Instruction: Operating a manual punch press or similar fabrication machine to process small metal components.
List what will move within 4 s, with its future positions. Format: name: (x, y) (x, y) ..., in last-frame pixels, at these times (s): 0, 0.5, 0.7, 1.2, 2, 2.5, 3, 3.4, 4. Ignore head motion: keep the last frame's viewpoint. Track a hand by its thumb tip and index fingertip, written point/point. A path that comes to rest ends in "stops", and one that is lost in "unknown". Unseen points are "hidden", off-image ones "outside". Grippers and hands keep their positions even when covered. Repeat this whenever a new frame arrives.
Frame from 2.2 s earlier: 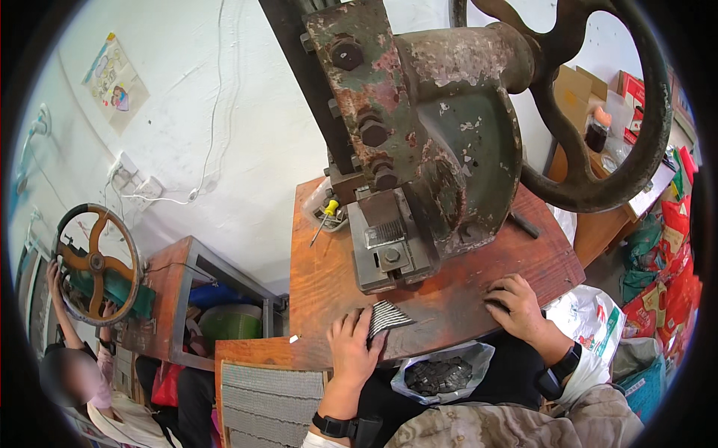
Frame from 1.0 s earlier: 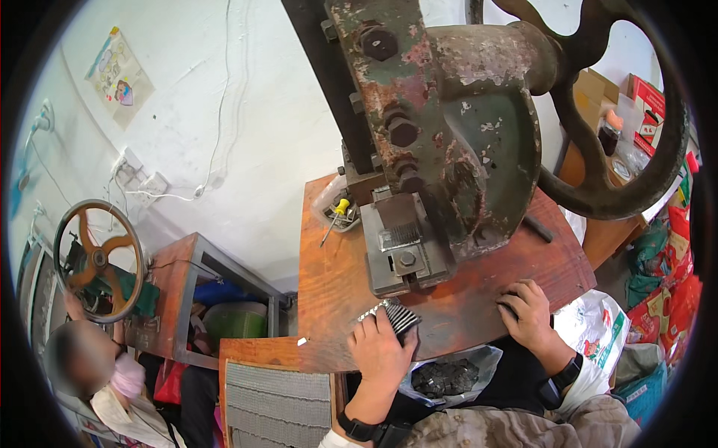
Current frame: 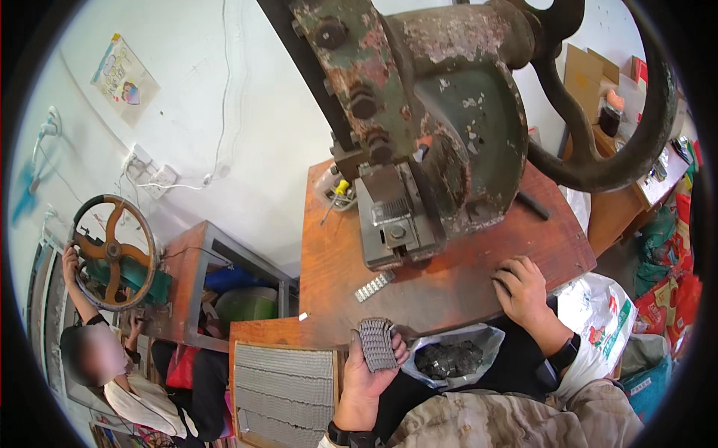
single metal link strip: (374, 287) (374, 287) (380, 281) (387, 288) (396, 282) (405, 275) (406, 275) (406, 277) (386, 299)
bunch of metal link strips: hidden hidden hidden hidden hidden (254, 417) (253, 421) (254, 419) (234, 381)
left hand: (348, 329)/(390, 329) (407, 352)/(399, 342) (375, 288)/(367, 278) (385, 297)/(369, 270) (280, 370)/(265, 368) (245, 426)/(246, 433) (258, 422)/(249, 417) (258, 428)/(248, 418) (239, 388)/(229, 378)
right hand: (498, 284)/(498, 274) (500, 284)/(499, 275) (501, 281)/(498, 273) (503, 284)/(500, 276) (413, 278)/(407, 272) (421, 274)/(415, 267) (423, 273)/(416, 268) (421, 274)/(415, 269) (399, 304)/(392, 289)

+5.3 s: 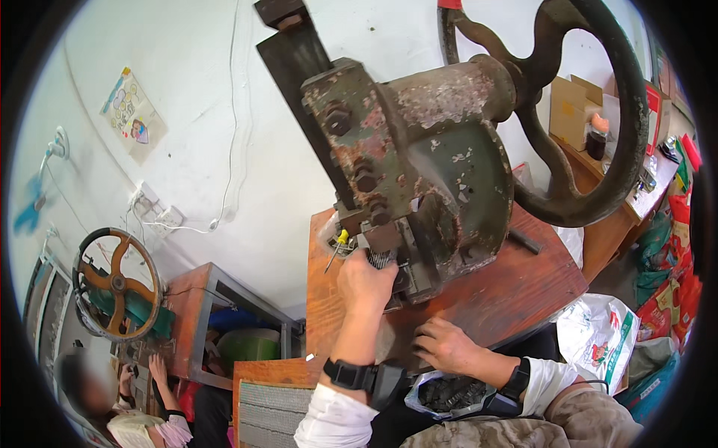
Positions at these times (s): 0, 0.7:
left hand: (390, 261)/(366, 256) (371, 257)/(370, 242)
right hand: (419, 354)/(416, 343) (407, 276)/(413, 256)

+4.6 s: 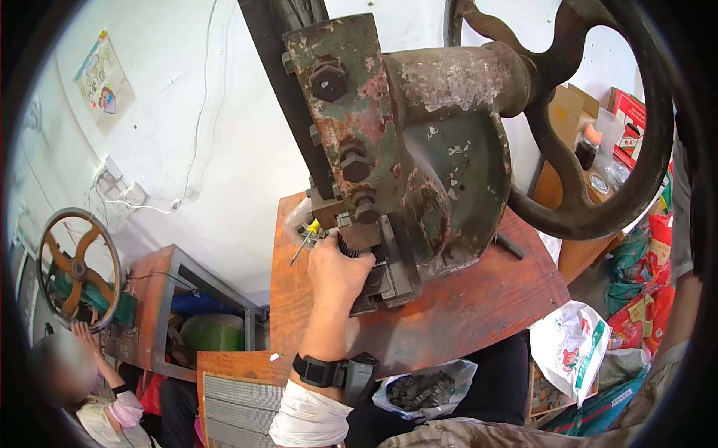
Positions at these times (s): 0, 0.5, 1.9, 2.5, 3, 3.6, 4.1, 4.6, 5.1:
bunch of metal link strips: (351, 248) (311, 339) (334, 378) hidden hidden hidden hidden hidden hidden
bunch of metal link strips: hidden hidden hidden hidden hidden outside (262, 349) (356, 255) (361, 258)
left hand: (373, 254)/(351, 240) (327, 346)/(305, 328) (292, 364)/(347, 362) (322, 411)/(314, 406) outside/(227, 447) outside (262, 355)/(255, 339) (362, 243)/(343, 237) (342, 256)/(342, 237)

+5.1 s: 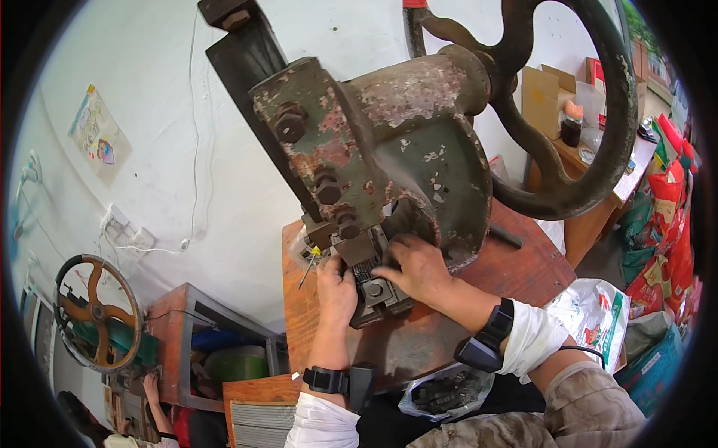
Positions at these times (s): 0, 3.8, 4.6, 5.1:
bunch of metal link strips: (366, 270) (367, 349) (370, 349) (359, 360)
left hand: (348, 271)/(346, 253) (371, 363)/(344, 343) (381, 363)/(346, 344) (367, 358)/(348, 348)
right hand: (380, 276)/(392, 256) (501, 299)/(498, 288) (497, 298)/(495, 291) (492, 298)/(492, 290)

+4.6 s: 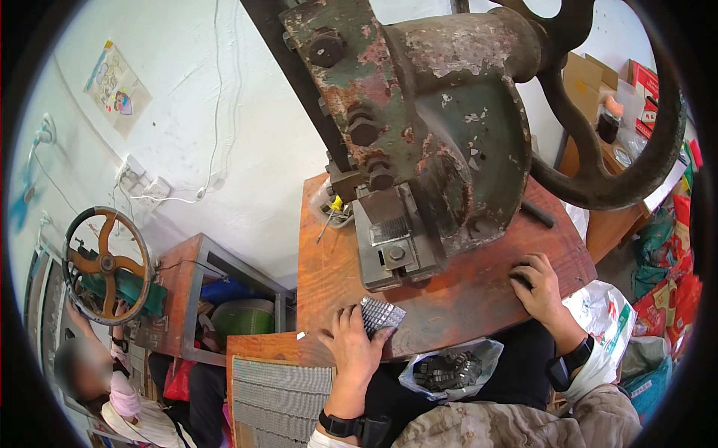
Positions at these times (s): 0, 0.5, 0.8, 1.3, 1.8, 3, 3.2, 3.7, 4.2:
bunch of metal link strips: (380, 316) (368, 326) (353, 368) hidden hidden hidden hidden hidden hidden
bunch of metal link strips: hidden hidden hidden hidden hidden (251, 407) (300, 320) (385, 230) (390, 232)
left hand: (390, 332)/(357, 308) (376, 325)/(358, 312) (329, 367)/(359, 345) (365, 389)/(357, 381) (262, 435)/(255, 432) (253, 410)/(249, 404) (299, 323)/(292, 307) (393, 218)/(376, 210) (367, 224)/(366, 209)
right hand: (516, 282)/(516, 274) (512, 281)/(513, 272) (516, 283)/(517, 275) (517, 277)/(517, 269) (546, 251)/(545, 246) (519, 272)/(521, 265) (518, 278)/(519, 272) (512, 281)/(513, 273) (415, 253)/(425, 233)

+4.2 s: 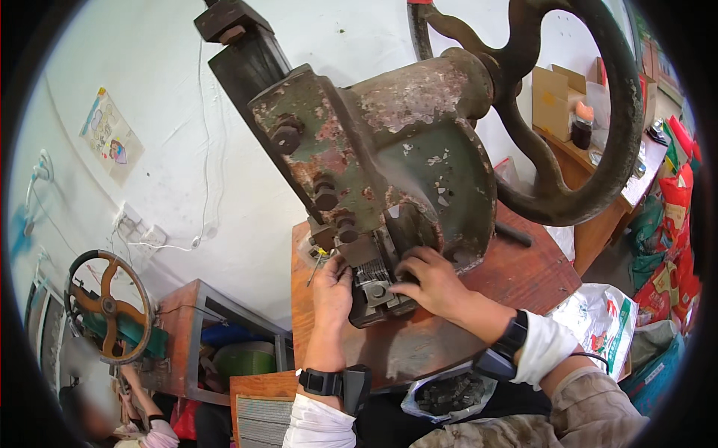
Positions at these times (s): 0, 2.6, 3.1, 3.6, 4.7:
large dark press handwheel: (512, 72) (499, 61) (510, 63) (507, 69) (507, 69)
bunch of metal link strips: (371, 272) (370, 278) (356, 267) (341, 344) (375, 425)
left hand: (350, 267)/(349, 253) (355, 285)/(352, 266) (371, 265)/(351, 257) (340, 357)/(334, 341) (330, 426)/(393, 419)
right hand: (396, 289)/(403, 270) (584, 171)/(596, 142) outside (637, 168)/(623, 116) (486, 302)/(484, 294)

